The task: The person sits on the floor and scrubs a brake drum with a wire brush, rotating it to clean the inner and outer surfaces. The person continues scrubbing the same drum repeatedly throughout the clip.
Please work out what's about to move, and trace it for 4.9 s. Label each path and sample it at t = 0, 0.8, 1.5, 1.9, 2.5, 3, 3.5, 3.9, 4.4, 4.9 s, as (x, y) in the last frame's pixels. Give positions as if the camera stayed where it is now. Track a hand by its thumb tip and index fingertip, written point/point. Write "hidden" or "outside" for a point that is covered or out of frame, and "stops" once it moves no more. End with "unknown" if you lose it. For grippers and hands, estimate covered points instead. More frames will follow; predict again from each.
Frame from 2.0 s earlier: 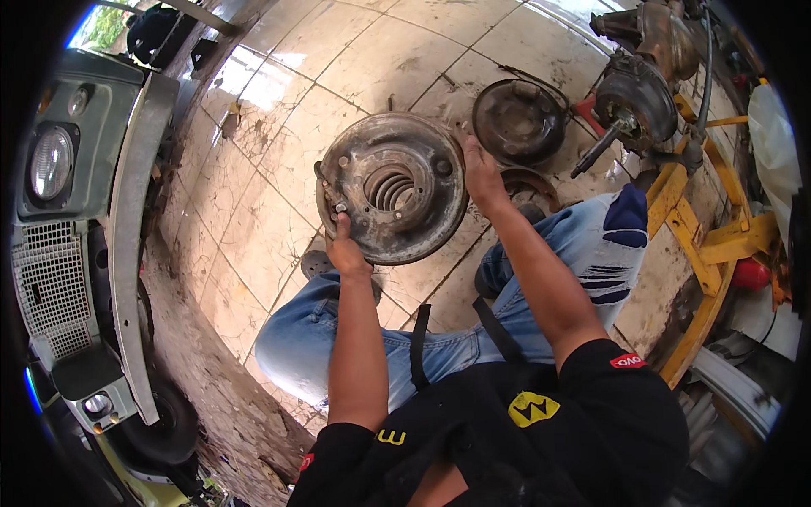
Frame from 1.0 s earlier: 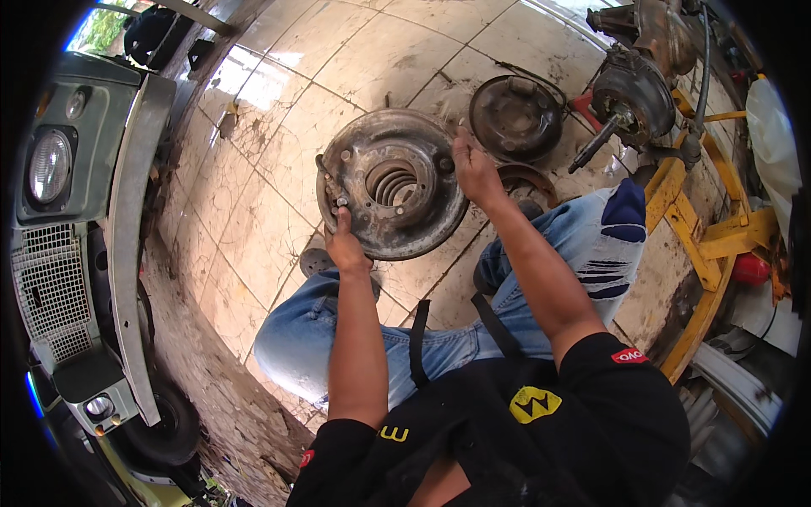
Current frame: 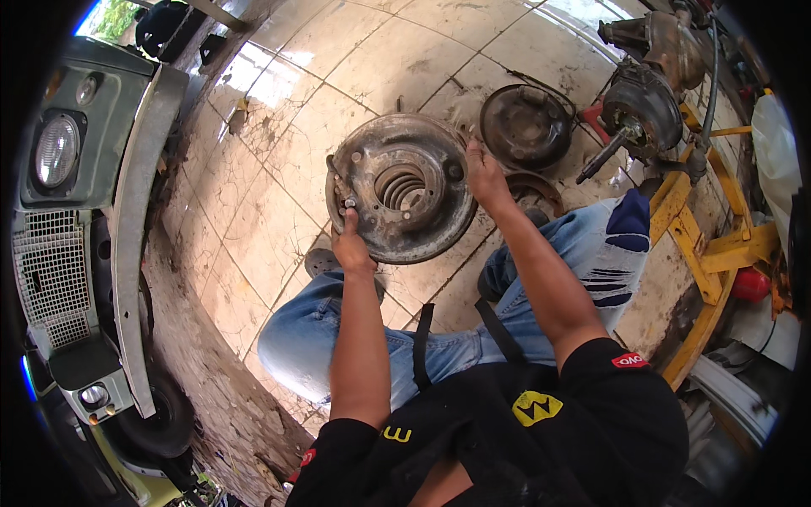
piece of brown sandpaper: (468, 131) (462, 131) (465, 136) (464, 131) (462, 136) (465, 149) hidden hidden hidden (452, 146)
left hand: (350, 207)/(356, 208) (348, 205)/(353, 205) (349, 201)/(349, 202) (349, 198)/(348, 196) (341, 221)/(346, 215) (337, 217)/(331, 217) (345, 218)/(345, 223) (344, 218)/(346, 217) (344, 214)/(344, 210) (341, 211)/(339, 209)
right hand: (470, 141)/(464, 139) (468, 142)/(462, 142) (465, 140)/(461, 138) (465, 140)/(462, 133) (462, 144)/(464, 143) (464, 155)/(464, 160) (454, 148)/(454, 142) (460, 147)/(456, 145) (456, 154)/(455, 140) (457, 154)/(460, 141)

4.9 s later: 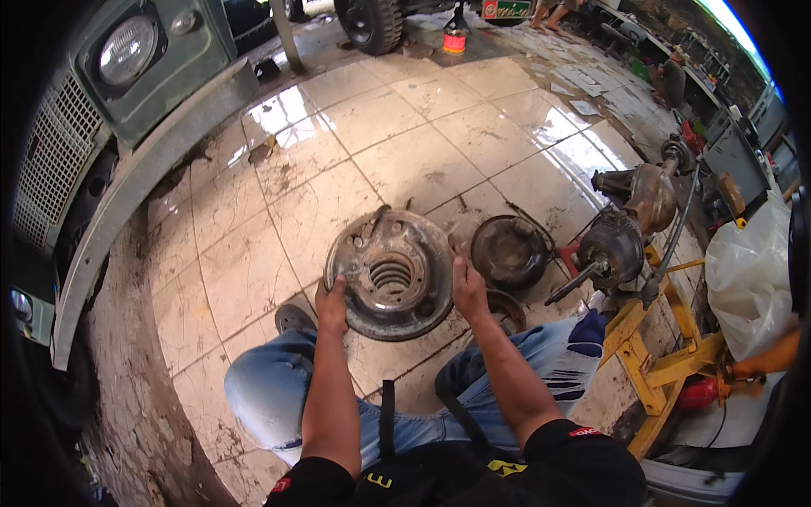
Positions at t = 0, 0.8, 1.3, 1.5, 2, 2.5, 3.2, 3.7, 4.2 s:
right hand: (458, 257)/(459, 248) (463, 255)/(456, 246) (470, 256)/(457, 252) (467, 259)/(459, 253) (465, 259)/(459, 253) (463, 256)/(458, 246) (459, 252)/(455, 242) (462, 249)/(456, 247) (475, 247)/(464, 250)

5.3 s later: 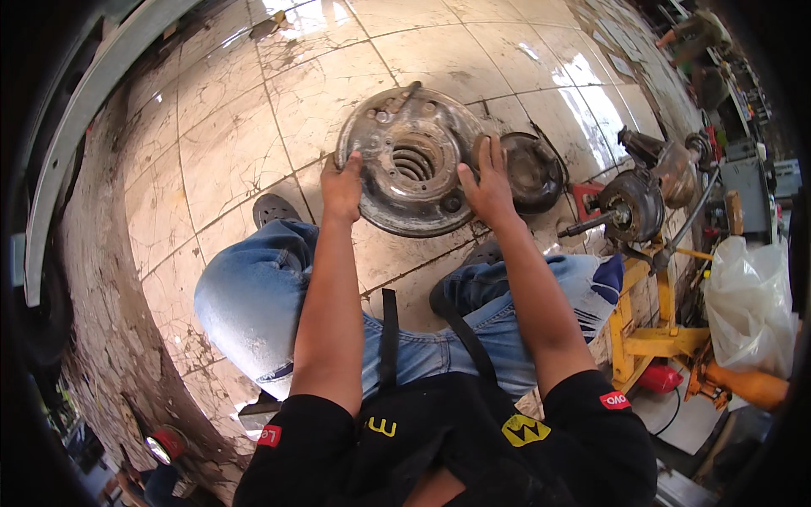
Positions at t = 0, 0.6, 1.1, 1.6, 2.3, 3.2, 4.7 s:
piece of brown sandpaper: (482, 146) (435, 115) (391, 136) (388, 144) (388, 141) (414, 117) (434, 99)
left hand: (356, 150)/(352, 148) (362, 149)/(358, 145) (346, 147)/(360, 147) (338, 148)/(356, 148) stops
right hand: (462, 166)/(487, 137) (425, 146)/(437, 117) (380, 173)/(392, 132) (380, 175)/(391, 133) (380, 168)/(396, 127) (390, 160)/(405, 123) (425, 125)/(429, 101)

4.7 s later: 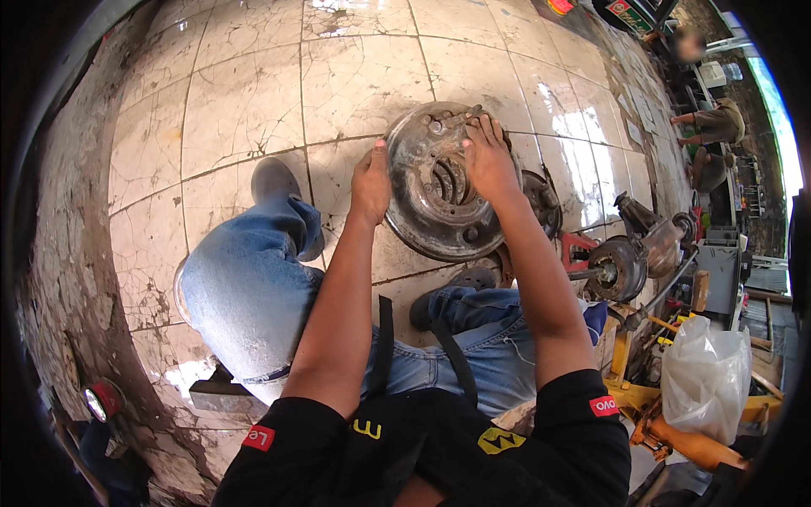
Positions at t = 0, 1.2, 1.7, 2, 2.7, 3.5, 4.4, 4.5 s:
piece of brown sandpaper: (479, 122) (469, 128) (468, 128) (470, 130) (475, 140) (477, 155) (460, 202) (467, 198)
left hand: (377, 138)/(389, 149) (387, 139)/(385, 152) (388, 138)/(386, 154) (388, 138)/(385, 155) (390, 139)/(387, 154) (395, 141)/(390, 156) (377, 133)/(370, 144) (377, 133)/(369, 143)
right hand: (463, 144)/(472, 121) (457, 154)/(457, 130) (459, 152)/(460, 128) (458, 157)/(457, 134) (450, 162)/(455, 136) (480, 177)/(478, 161) (430, 243)/(450, 199) (431, 243)/(451, 198)

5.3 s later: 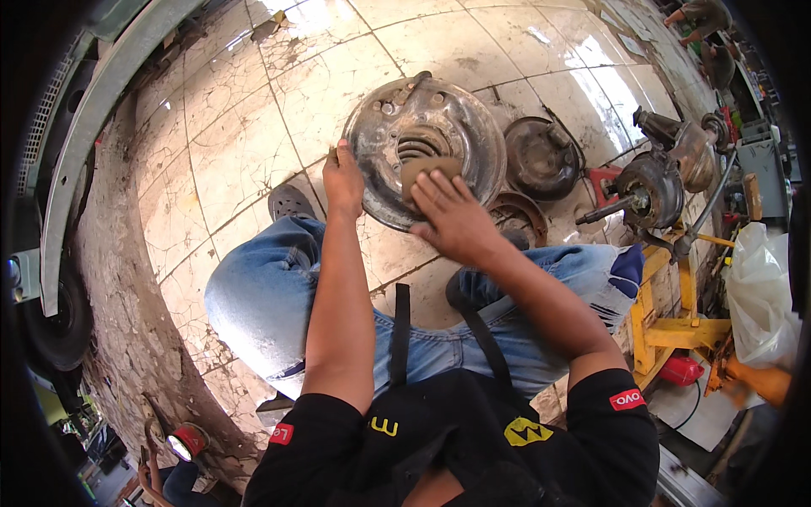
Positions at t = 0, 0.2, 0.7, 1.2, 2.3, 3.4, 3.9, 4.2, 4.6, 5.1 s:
piece of brown sandpaper: (430, 175) (443, 163) (461, 152) (431, 164) (442, 156) hidden hidden hidden hidden hidden
left hand: (341, 138)/(344, 148) (343, 137)/(348, 147) (344, 134)/(354, 146) (343, 134)/(353, 146) (337, 136)/(348, 140) (332, 139)/(349, 139) (301, 142)/(328, 132) (303, 145)/(326, 144) (328, 156)/(336, 163) (337, 160)/(346, 161)
right hand: (413, 231)/(417, 185) (423, 213)/(435, 171) (435, 199)/(449, 160) (416, 218)/(422, 176) (438, 197)/(431, 173) (509, 146)/(504, 147) (511, 133)/(502, 134) (514, 129)/(504, 128) (492, 143)/(489, 140) (491, 138)/(487, 136)

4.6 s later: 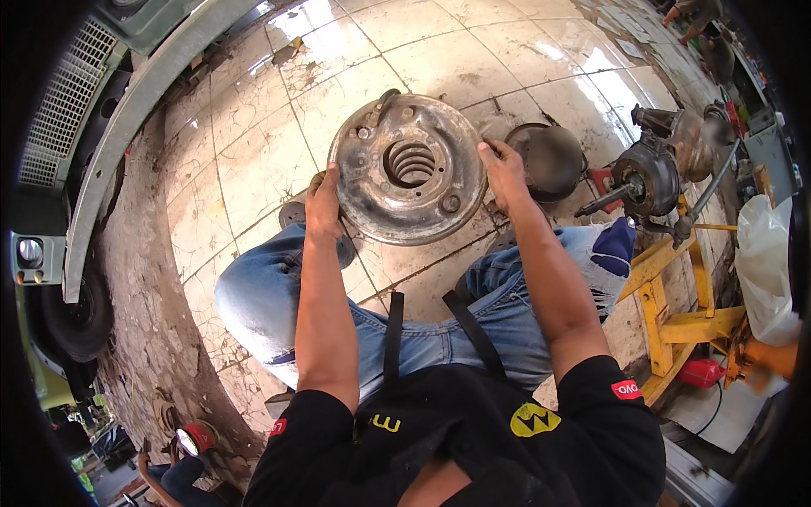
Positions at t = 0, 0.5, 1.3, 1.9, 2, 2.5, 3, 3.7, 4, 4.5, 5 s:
round metal brake drum backing plate: (408, 167) (413, 167) (418, 165) (419, 165) (417, 165) (419, 165) stops
piece of brown sandpaper: hidden hidden (430, 143) (430, 131) (430, 127) (424, 126) (429, 123) (448, 177) (411, 173) (398, 174) (451, 99)
left hand: (333, 162)/(341, 169) (343, 167)/(352, 169) (346, 161)/(363, 163) (347, 161)/(360, 168) (348, 159)/(362, 163) (353, 161)/(365, 162) (354, 155)/(364, 160) (352, 154)/(364, 158) (345, 155)/(365, 156) (347, 153)/(366, 155) (371, 155)/(370, 158)
right hand: (480, 144)/(480, 143) (481, 141)/(480, 140) (429, 163)/(433, 152) (424, 153)/(435, 126) (422, 152)/(434, 124) (419, 142)/(426, 123) (422, 139)/(424, 123) (429, 212)/(424, 184) (394, 208)/(390, 178) (404, 201)/(394, 179) (443, 103)/(453, 93)

